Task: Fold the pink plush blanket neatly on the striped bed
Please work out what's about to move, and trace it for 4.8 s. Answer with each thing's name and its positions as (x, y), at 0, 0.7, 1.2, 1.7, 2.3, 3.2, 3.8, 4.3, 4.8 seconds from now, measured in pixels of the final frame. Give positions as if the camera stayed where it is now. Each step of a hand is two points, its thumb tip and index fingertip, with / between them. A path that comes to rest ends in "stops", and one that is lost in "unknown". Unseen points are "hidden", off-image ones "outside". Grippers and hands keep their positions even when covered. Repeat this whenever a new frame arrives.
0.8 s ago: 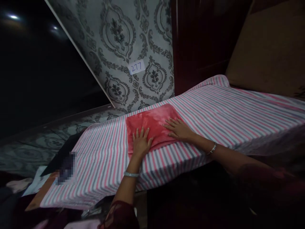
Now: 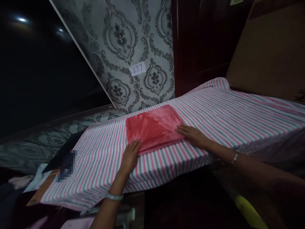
pink plush blanket: (153, 128) (153, 128) (153, 128) (153, 128) (153, 128) (154, 130) (156, 130) (157, 138) (158, 137)
left hand: (132, 156)/(140, 143) (157, 134)/(153, 125) (157, 132)/(152, 124) (144, 138)/(140, 131) (129, 151)/(126, 149) (131, 141)/(128, 139) (129, 141)/(123, 136) (127, 132)/(125, 131) (129, 125)/(119, 122)
right hand: (187, 136)/(176, 131) (160, 131)/(156, 124) (160, 130)/(157, 123) (172, 128)/(169, 122) (205, 129)/(205, 122) (182, 124)/(182, 127) (185, 125)/(183, 120) (177, 117)/(173, 121) (171, 113)/(173, 107)

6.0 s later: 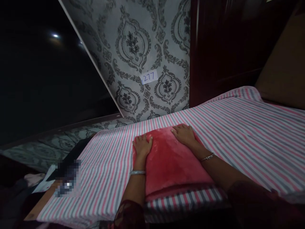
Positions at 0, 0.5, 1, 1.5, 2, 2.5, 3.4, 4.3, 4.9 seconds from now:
left hand: (151, 137)/(145, 135) (151, 138)/(145, 135) (151, 138)/(145, 135) (151, 137)/(145, 135) (164, 153)/(159, 142) unknown
right hand: (172, 130)/(173, 129) (172, 130)/(174, 129) (172, 130)/(173, 129) (172, 130)/(173, 128) (168, 147)/(164, 139) (168, 149)/(165, 141) (177, 170)/(172, 158) (196, 167)/(190, 155) (206, 161)/(208, 147)

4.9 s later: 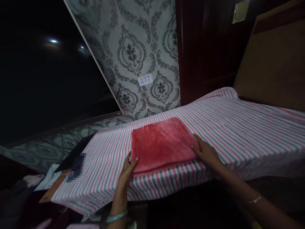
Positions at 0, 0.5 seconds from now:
right hand: (191, 145)/(193, 135) (191, 138)/(193, 130)

